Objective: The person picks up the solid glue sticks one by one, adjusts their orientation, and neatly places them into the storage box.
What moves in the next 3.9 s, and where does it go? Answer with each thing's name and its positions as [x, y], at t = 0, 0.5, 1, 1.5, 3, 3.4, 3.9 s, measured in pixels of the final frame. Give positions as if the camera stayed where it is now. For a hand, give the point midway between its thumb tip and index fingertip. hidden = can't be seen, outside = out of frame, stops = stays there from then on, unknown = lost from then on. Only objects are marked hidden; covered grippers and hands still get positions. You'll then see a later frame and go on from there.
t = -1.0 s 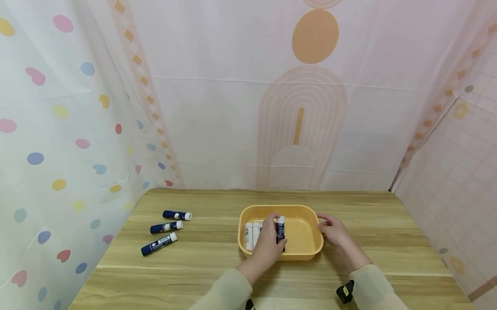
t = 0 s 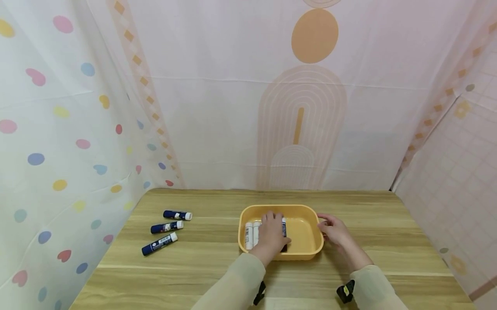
navy glue stick with white lettering: [159, 244] [159, 244] [159, 244] [159, 244] [164, 241] [172, 232] [186, 228]
left hand: [276, 226] [276, 230] [266, 214] [216, 214] [155, 235] [165, 225] [178, 219]

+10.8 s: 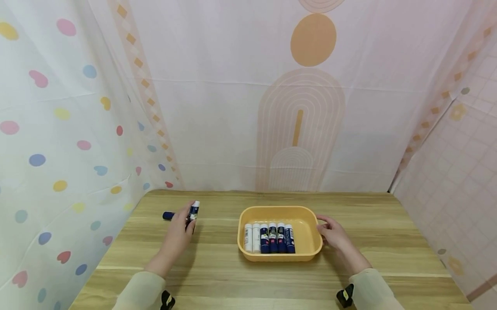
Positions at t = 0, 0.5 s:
navy glue stick with colorful label: [192, 214] [210, 216]
left hand: [185, 210] [201, 208]

